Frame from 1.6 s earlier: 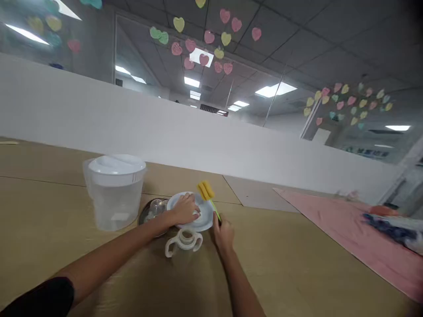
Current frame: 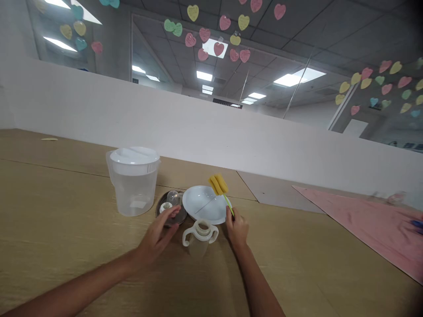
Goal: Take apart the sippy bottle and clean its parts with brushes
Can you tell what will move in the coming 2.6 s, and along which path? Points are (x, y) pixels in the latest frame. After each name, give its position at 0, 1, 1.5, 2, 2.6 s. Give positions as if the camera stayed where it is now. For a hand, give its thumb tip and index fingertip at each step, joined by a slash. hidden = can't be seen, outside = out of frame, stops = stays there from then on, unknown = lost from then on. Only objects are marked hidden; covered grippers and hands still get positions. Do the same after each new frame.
yellow sponge brush with green handle: (223, 194) (206, 206) (211, 206) (241, 192) (231, 201)
clear sippy bottle with white handles: (200, 238) (173, 198) (191, 190) (190, 173) (196, 239)
left hand: (176, 223)/(179, 207) (177, 206)/(171, 189) (186, 190)/(201, 187) (194, 175)/(200, 168) (200, 251)/(202, 226)
right hand: (228, 209)/(227, 215) (220, 217)/(219, 217) (221, 212)/(224, 219) (242, 209)/(237, 213) (234, 214)/(234, 218)

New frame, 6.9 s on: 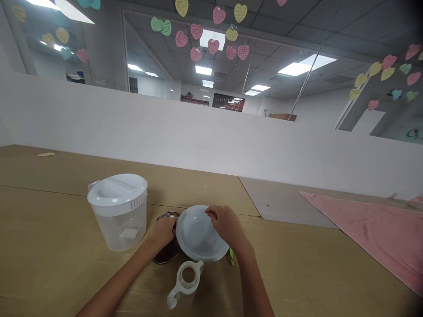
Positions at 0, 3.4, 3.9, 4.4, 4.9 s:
clear silicone nipple with straw: hidden (196, 303) (199, 285) (179, 257) (198, 246)
thin wire straw brush: hidden hidden (214, 284) (206, 259) (201, 242)
left hand: (169, 228)/(173, 227) (201, 316)/outside (193, 282)/(195, 305) (185, 257)/(179, 277) (191, 254)/(184, 266)

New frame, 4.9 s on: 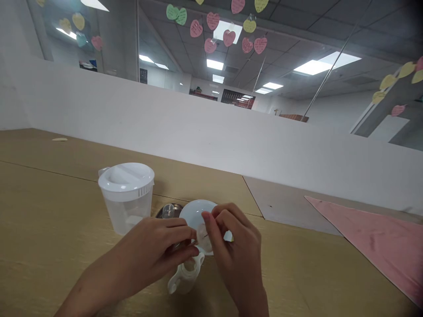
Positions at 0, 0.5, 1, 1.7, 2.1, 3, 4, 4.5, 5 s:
clear sippy bottle with white handles: (186, 273) (186, 273) (186, 273) (186, 273) (186, 273) (186, 273) (184, 273) (189, 269) (186, 264)
clear silicone nipple with straw: (203, 238) (219, 218) (218, 215) (211, 219) (215, 229) hidden (216, 205) (204, 222) (211, 201)
thin wire straw brush: (208, 234) hidden hidden (213, 221) (235, 224) (209, 216) (196, 225) stops
left hand: (196, 245)/(188, 255) (200, 223)/(208, 225) (201, 228)/(205, 243) (207, 228)/(209, 237) (201, 236)/(206, 241) unknown
right hand: (209, 214)/(216, 240) (232, 193)/(229, 214) (228, 194)/(226, 212) (218, 195)/(223, 218) (250, 197)/(253, 223) (228, 200)/(228, 211) (214, 210)/(211, 202) (208, 223)/(202, 218) (209, 204)/(208, 194)

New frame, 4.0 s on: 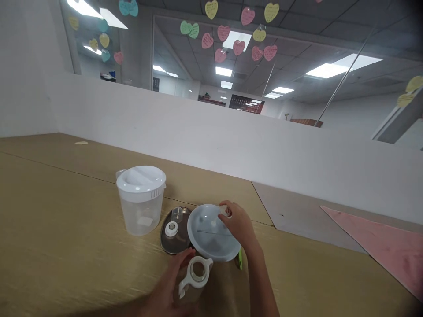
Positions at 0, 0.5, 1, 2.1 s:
clear silicone nipple with straw: (225, 211) (213, 228) (220, 206) (217, 222)
left hand: (193, 312)/(189, 255) (202, 293)/(203, 258) (199, 286)/(201, 253) (199, 285)/(199, 251)
right hand: (223, 216)/(220, 208) (217, 229)/(210, 224) (218, 209)/(217, 199) (211, 225)/(212, 215)

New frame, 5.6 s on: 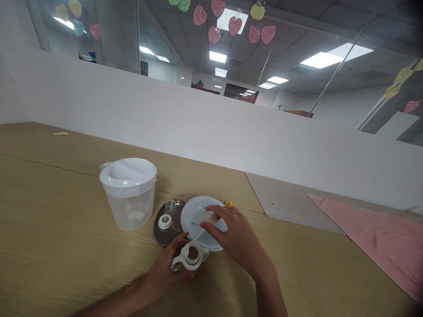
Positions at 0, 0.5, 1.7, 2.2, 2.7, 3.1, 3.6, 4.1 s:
clear sippy bottle with white handles: (190, 260) (191, 260) (188, 269) stops
white screw collar ring: (165, 222) (165, 222) (169, 218) (179, 229) (176, 233) (173, 237) stops
clear silicone nipple with straw: (208, 221) (206, 226) (192, 255) (192, 255) hidden hidden hidden hidden
left hand: (193, 274)/(190, 235) (192, 272)/(189, 234) (162, 229)/(168, 220) (164, 240)/(168, 236) (171, 239)/(172, 230) (171, 245)/(175, 230) stops
right hand: (202, 222)/(203, 212) (202, 230)/(202, 216) (203, 236)/(200, 221) (176, 241)/(174, 218) (173, 247)/(171, 219) (165, 251)/(168, 228) (168, 247)/(166, 223) (171, 245)/(164, 221)

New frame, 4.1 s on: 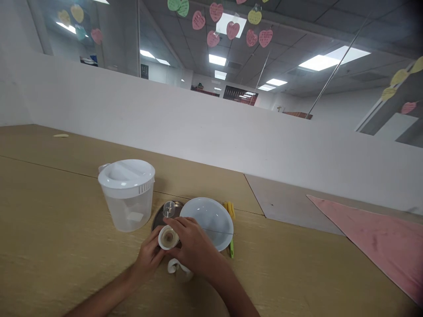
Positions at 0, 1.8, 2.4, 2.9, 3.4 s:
white screw collar ring: (168, 238) (168, 243) (164, 246) (161, 254) (169, 245)
left hand: (168, 243)/(173, 234) (168, 246)/(167, 253) unknown
right hand: (168, 246)/(161, 222) (171, 255)/(165, 232) (160, 256)/(159, 238) (157, 264)/(157, 244) (168, 254)/(164, 235)

